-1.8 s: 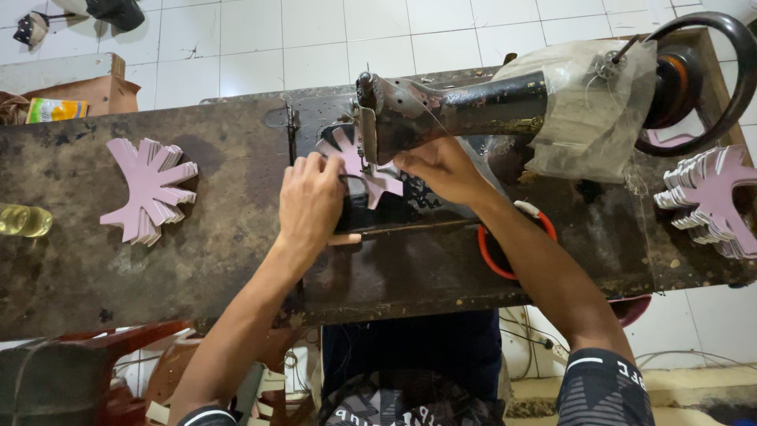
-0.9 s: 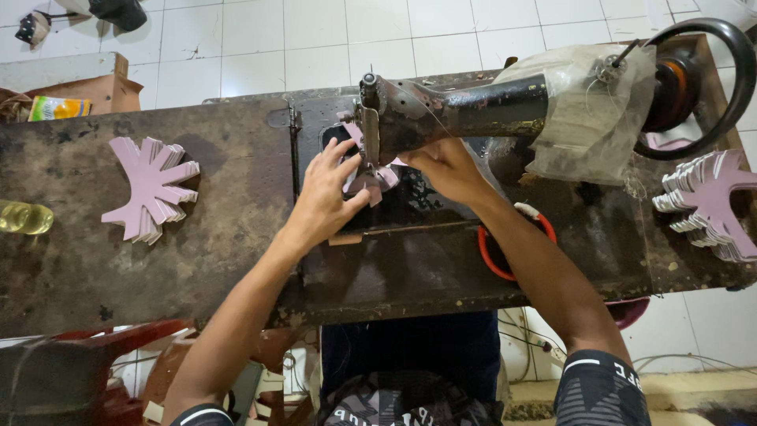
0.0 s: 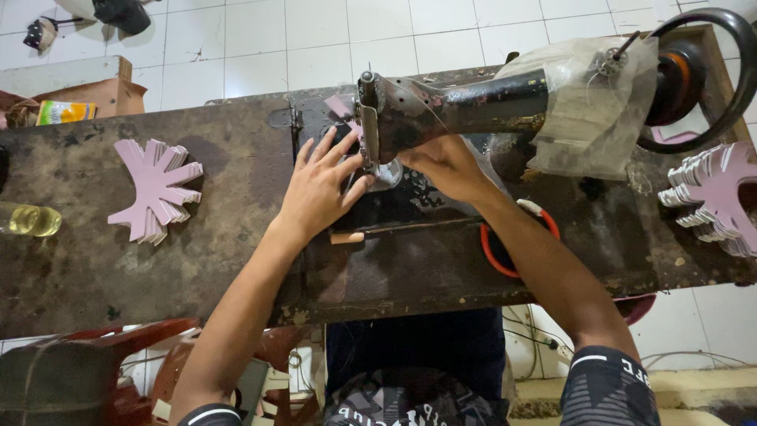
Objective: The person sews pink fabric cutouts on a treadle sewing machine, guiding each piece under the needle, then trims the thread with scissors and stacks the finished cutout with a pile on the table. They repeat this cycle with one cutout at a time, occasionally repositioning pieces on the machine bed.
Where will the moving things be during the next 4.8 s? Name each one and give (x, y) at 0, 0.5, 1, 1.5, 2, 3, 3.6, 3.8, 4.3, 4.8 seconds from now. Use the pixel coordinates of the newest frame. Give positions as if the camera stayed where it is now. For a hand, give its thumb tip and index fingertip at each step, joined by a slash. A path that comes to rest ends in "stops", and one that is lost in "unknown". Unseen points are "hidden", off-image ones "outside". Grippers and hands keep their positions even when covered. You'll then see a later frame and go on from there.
pink fan-shaped fabric cutout: (348, 133) (330, 180) (348, 187) stops
left hand: (369, 182)/(366, 156) (374, 217)/(347, 180) (346, 133)/(330, 107) (341, 132)/(340, 113) (353, 146)/(356, 138) (335, 130)/(327, 107) (342, 126)/(336, 113) (341, 117)/(340, 114) (339, 114)/(339, 116) (337, 111)/(338, 116)
right hand: (403, 158)/(408, 171) (403, 159)/(403, 169) (403, 152)/(398, 120) (408, 158)/(414, 153) (531, 251)/(530, 205) (445, 219)/(431, 186) (407, 188)/(399, 155) stops

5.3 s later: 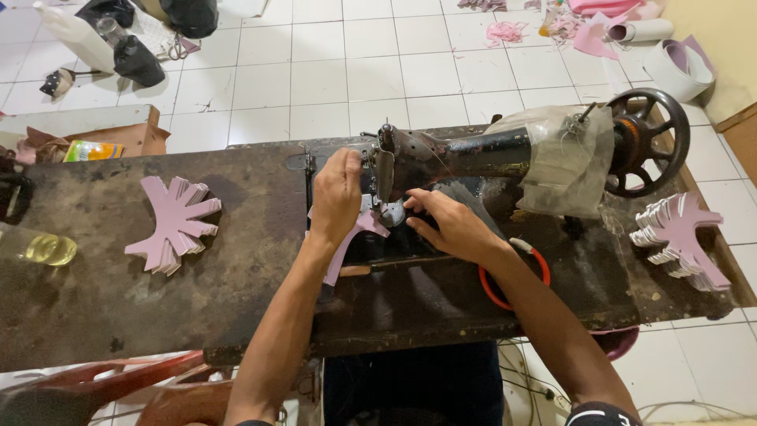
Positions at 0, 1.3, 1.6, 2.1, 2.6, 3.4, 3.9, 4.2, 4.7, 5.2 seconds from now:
pink fan-shaped fabric cutout: (357, 222) (369, 235) (372, 231) (356, 216) (349, 192) (352, 175) stops
pink fan-shaped fabric cutout: (169, 220) (169, 220) (169, 220) (169, 220) (169, 220) (169, 220) (169, 220) (166, 207) (376, 264) (385, 259)
left hand: (353, 152)/(355, 163) (382, 248)/(370, 219) (387, 250)/(376, 223) (376, 249)/(373, 222) (357, 212)/(363, 195) (375, 218)/(373, 195) (227, 205)/(205, 192) (174, 212)/(145, 209) (378, 260)/(382, 226) (391, 256)/(380, 225)
right hand: (410, 223)/(408, 191) (418, 197)/(418, 203) (413, 197)/(423, 211) (412, 200)/(406, 193) (413, 197)/(405, 184) stops

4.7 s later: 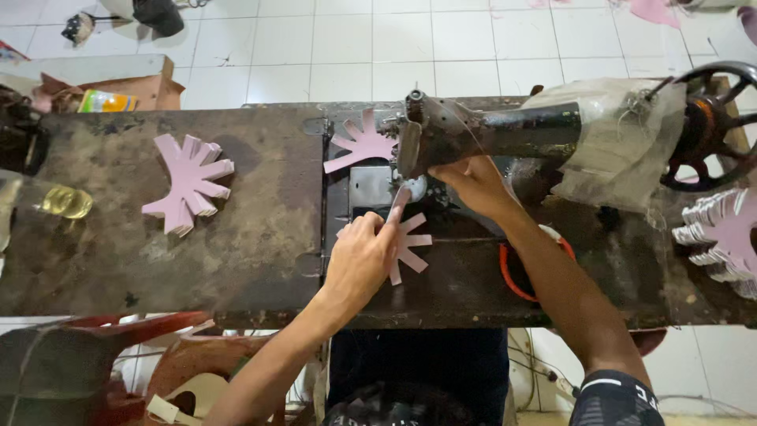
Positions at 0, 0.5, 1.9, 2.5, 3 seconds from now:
pink fan-shaped fabric cutout: (367, 144) (367, 144) (369, 123) (359, 100) (381, 301)
pink fan-shaped fabric cutout: (392, 241) (402, 237) (404, 221) stops
orange-handled scissors: (526, 239) (526, 239) (511, 230) (475, 211) (508, 243)
left hand: (395, 239)/(401, 203) (408, 235)/(399, 202) (372, 122)/(343, 107) (345, 82)/(330, 64) (365, 352)/(371, 348)
right hand: (436, 171)/(433, 160) (434, 169)/(429, 156) (503, 249)/(516, 207) (464, 223)/(486, 213) (423, 309)/(414, 272)

